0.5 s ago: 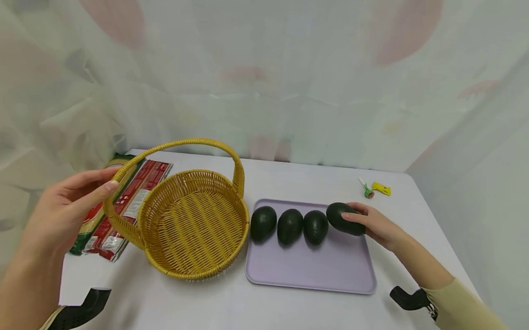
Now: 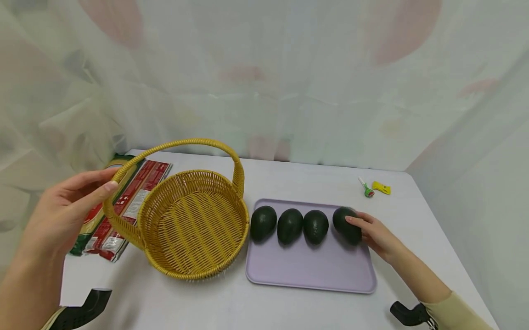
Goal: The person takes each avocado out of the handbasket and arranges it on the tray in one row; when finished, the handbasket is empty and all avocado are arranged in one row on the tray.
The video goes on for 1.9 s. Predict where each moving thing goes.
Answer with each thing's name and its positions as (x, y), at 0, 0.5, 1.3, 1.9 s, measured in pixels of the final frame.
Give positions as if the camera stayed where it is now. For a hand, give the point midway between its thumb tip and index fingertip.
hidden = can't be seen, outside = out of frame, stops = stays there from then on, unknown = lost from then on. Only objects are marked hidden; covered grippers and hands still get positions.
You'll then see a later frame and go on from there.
right hand: (345, 216) (342, 221) stops

